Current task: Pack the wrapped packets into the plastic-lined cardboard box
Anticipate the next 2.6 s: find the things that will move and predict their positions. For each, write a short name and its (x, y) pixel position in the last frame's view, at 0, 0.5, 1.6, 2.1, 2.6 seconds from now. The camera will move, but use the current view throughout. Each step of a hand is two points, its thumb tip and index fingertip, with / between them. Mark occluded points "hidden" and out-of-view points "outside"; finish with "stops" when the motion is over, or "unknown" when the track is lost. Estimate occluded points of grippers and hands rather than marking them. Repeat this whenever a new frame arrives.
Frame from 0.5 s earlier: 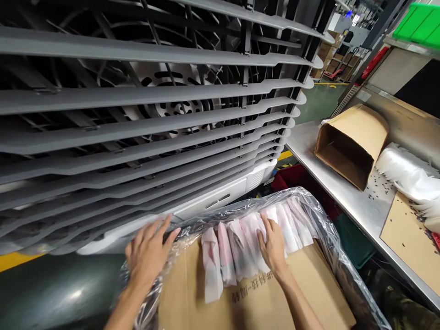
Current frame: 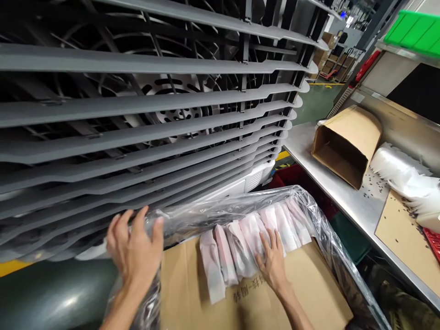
bunch of white-wrapped packets: (232, 252) (235, 244) (230, 257) stops
brown cardboard sheet: (254, 301) (254, 301) (267, 296) (273, 296) (258, 305)
left hand: (158, 217)/(144, 207) (229, 266)/(226, 245) (186, 291)/(167, 303) (239, 302)/(220, 290) (200, 310)/(185, 296)
right hand: (259, 251)/(259, 234) (250, 249)/(251, 230) (210, 294)/(201, 271) (220, 284)/(209, 268) (244, 264)/(245, 244)

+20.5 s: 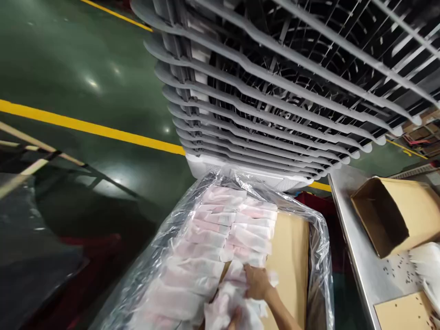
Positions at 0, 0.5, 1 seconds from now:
bunch of white-wrapped packets: (235, 298) (232, 307) (228, 314)
right hand: (248, 299)/(241, 270) (241, 307)/(233, 286) outside/(208, 320)

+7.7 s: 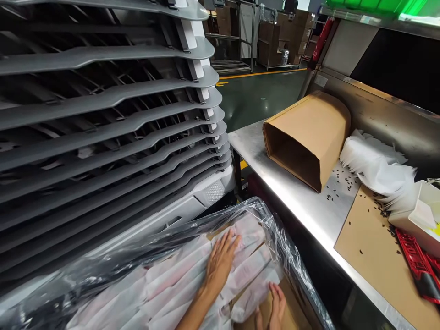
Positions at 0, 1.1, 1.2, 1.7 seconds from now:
bunch of white-wrapped packets: (246, 268) (240, 258) (239, 259) (239, 265)
left hand: (225, 251)/(236, 234) (224, 240)/(233, 231) (225, 242)/(230, 231) (229, 264)/(224, 245)

